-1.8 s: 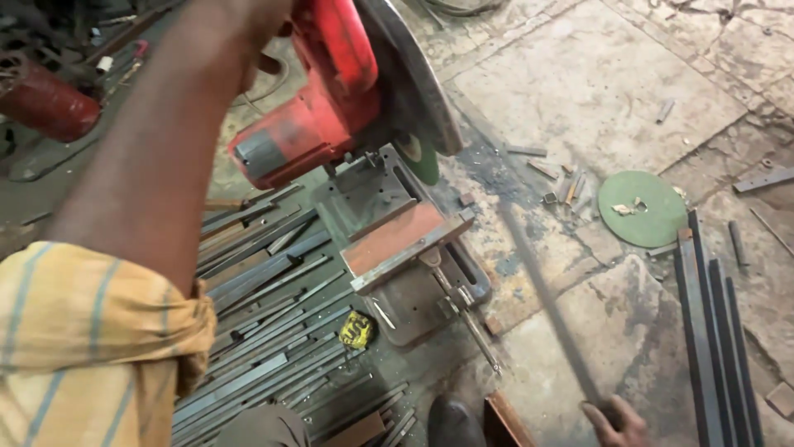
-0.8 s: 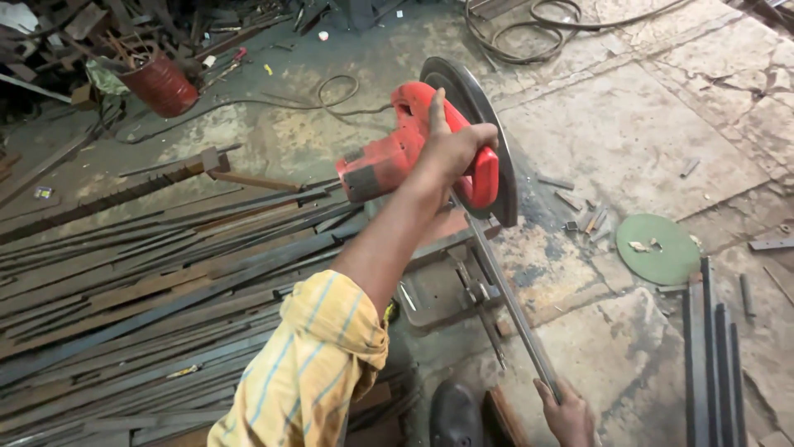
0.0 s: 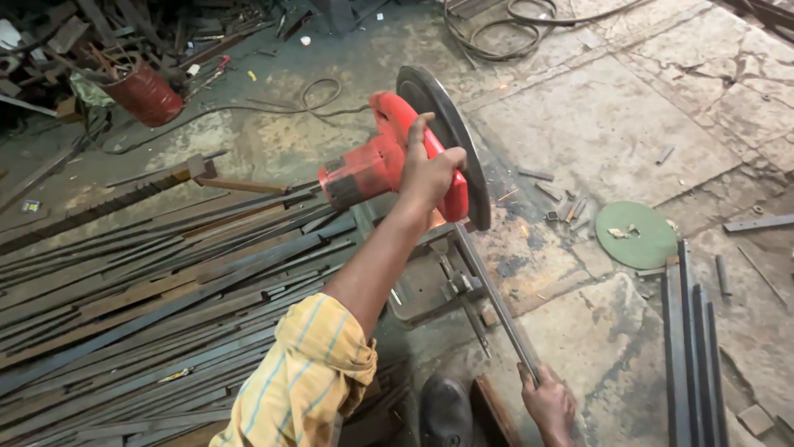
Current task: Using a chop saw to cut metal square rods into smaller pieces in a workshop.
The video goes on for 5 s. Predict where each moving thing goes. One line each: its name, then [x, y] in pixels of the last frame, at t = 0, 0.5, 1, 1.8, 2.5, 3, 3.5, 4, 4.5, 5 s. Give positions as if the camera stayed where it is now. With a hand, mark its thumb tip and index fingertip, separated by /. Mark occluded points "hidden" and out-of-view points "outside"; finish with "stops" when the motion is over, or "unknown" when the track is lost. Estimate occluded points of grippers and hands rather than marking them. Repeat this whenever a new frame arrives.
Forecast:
red chop saw head: [407, 153] [406, 149] [405, 147] [406, 151] [400, 136] [393, 134] [396, 132] [395, 128] [403, 147] [403, 157]
dark steel bar: [506, 317] [500, 316] [496, 315] [502, 322] hidden hidden [666, 326] [524, 327] [515, 324] [506, 322]
left hand: [460, 159]/[429, 114] [454, 156]/[432, 121] [447, 160]/[433, 126] [456, 171]/[436, 135] [453, 120]/[422, 89] [444, 89]/[413, 71] [449, 90]/[420, 64] [444, 88]/[416, 64] [466, 128]/[429, 94] [471, 154]/[432, 114]

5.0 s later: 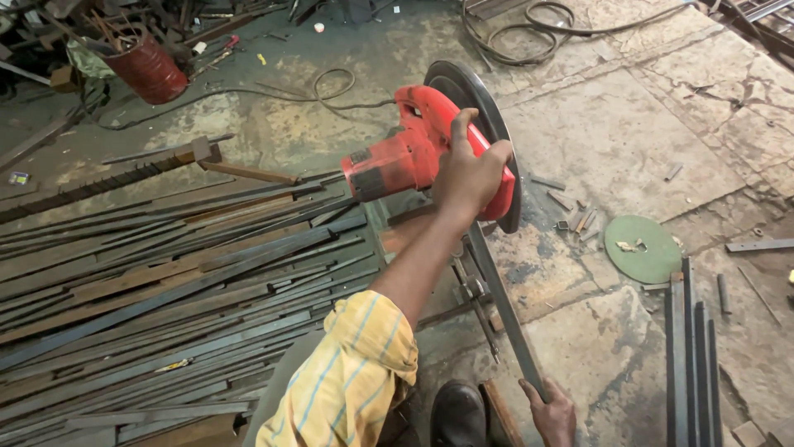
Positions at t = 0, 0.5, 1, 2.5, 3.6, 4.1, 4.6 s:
red chop saw head: [434, 149] [436, 156] [438, 155] [438, 152] [428, 130] stops
dark steel bar: [509, 320] [508, 324] [506, 326] [506, 332] hidden hidden [528, 339]
left hand: [505, 150]/[466, 109] [507, 169]/[471, 125] [505, 172]/[473, 130] [500, 183]/[478, 147] [486, 102]/[459, 75] [492, 101]/[461, 72] [484, 94]/[467, 68]
right hand: [523, 382]/[538, 382] [520, 379]/[534, 381] [517, 377]/[530, 381] [515, 371]/[529, 363] unknown

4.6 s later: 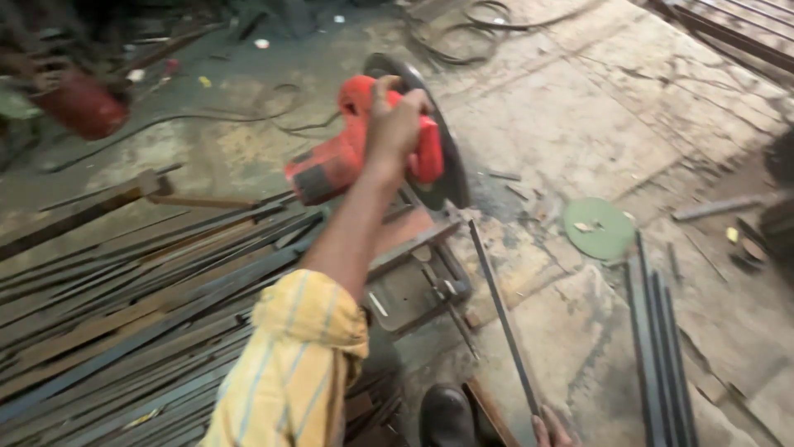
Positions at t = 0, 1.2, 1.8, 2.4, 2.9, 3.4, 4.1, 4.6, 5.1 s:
red chop saw head: [376, 137] [389, 140] [383, 139] [383, 135] [377, 138] [373, 137] [386, 161] stops
dark steel bar: [506, 329] outside [724, 247] stops
dark steel bar: [682, 366] [682, 366] [712, 408] [735, 404] [638, 366] [489, 319] [490, 316] [490, 313] [497, 321]
left hand: [422, 100]/[404, 76] [401, 107]/[385, 77] [399, 102]/[384, 73] [404, 103]/[382, 74] [402, 101]/[389, 78] [409, 107]/[393, 84] [446, 177]/[414, 136] [448, 179]/[418, 139] [449, 185]/[427, 151]
right hand: [542, 435]/[551, 423] [728, 395]/[744, 389] outside outside outside [507, 387]/[517, 384] [512, 377]/[525, 373] [511, 372]/[523, 364] [509, 371]/[517, 367]

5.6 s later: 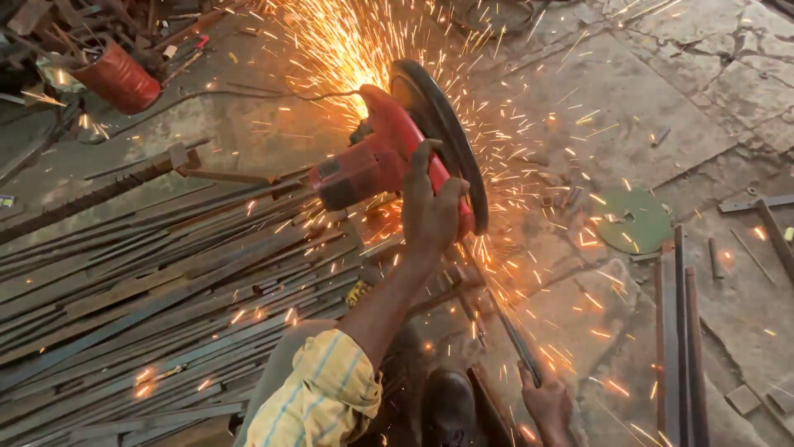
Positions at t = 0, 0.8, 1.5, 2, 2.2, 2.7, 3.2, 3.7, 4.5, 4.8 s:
red chop saw head: [401, 150] [399, 151] [384, 120] [373, 119] [376, 116] [383, 144] [390, 157] [395, 156] stops
dark steel bar: [504, 317] [511, 319] [605, 302] [671, 290] [555, 293] [506, 296] [503, 301] [500, 307] [505, 319] [504, 316]
left hand: [462, 183]/[437, 144] [469, 192]/[444, 150] [426, 65]/[414, 53] [426, 66]/[410, 55] [436, 68]/[416, 53] [455, 127]/[424, 98] [467, 168]/[435, 129] [468, 176]/[439, 138] stops

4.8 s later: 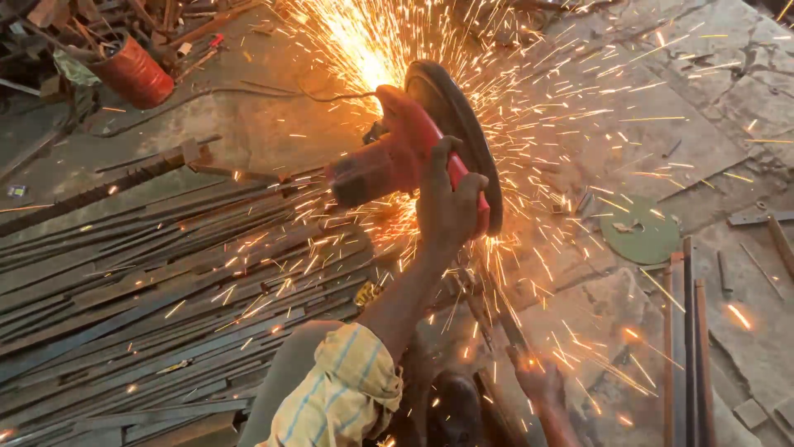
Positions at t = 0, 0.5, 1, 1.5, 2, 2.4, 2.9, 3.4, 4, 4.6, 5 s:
red chop saw head: [416, 150] [417, 148] [421, 152] [397, 118] [404, 116] [401, 109] [413, 121] [415, 113] [404, 114] [414, 117] [409, 123]
dark steel bar: [507, 320] [510, 319] [510, 323] [533, 319] [645, 283] [672, 378] outside outside stops
dark steel bar: [705, 363] [705, 363] [705, 363] [705, 363] [705, 363] [705, 363] [705, 363] [723, 400] [656, 358] [516, 302] [502, 302]
left hand: [481, 179]/[457, 142] [487, 183]/[464, 146] [489, 165]/[463, 129] [442, 71]/[427, 54] [446, 71]/[435, 54] [424, 61]/[414, 41] [433, 73]/[420, 53] [427, 63]/[417, 45] [425, 66]/[414, 45] [435, 64]/[427, 45] [456, 88]/[439, 66]
right hand: [513, 352]/[521, 346] [513, 348]/[526, 354] [523, 373]/[542, 368] [551, 376]/[563, 370] [616, 294]/[636, 277] [628, 410]/[649, 392] [769, 386]/outside outside [625, 430]/[644, 422] [527, 369]/[541, 354] [530, 369]/[541, 364]

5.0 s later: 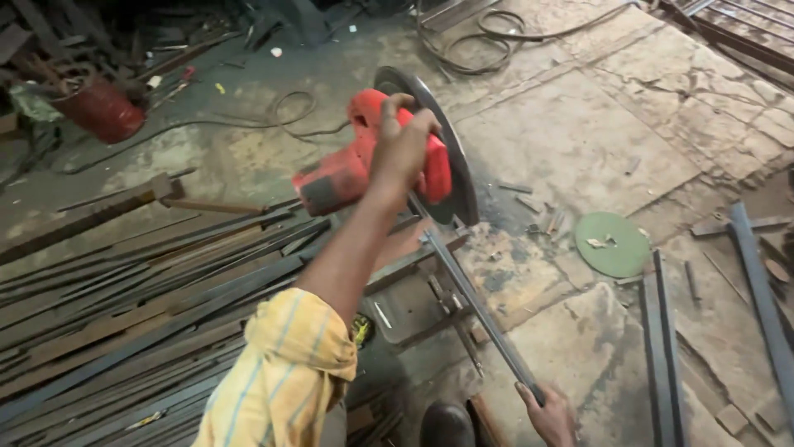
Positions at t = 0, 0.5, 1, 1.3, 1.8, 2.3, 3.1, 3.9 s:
red chop saw head: [386, 151] [394, 170] [395, 171] [395, 171] [396, 170] [396, 171] [398, 172] [401, 165]
dark steel bar: [486, 320] [491, 322] [494, 324] [493, 323] [492, 325] [497, 328] [499, 328] [511, 345]
left hand: [429, 118]/[412, 98] [451, 175]/[426, 142] [452, 184]/[427, 151] [453, 186]/[430, 152] [455, 186]/[431, 153] [455, 192]/[432, 157] [457, 196]/[434, 162] [451, 162]/[428, 129]
right hand: [518, 385]/[529, 380] [520, 380]/[530, 385] [518, 376]/[532, 377] [517, 376]/[529, 378] [516, 377]/[528, 379] [518, 378]/[527, 381] [518, 374]/[524, 377] [540, 418]/[545, 415]

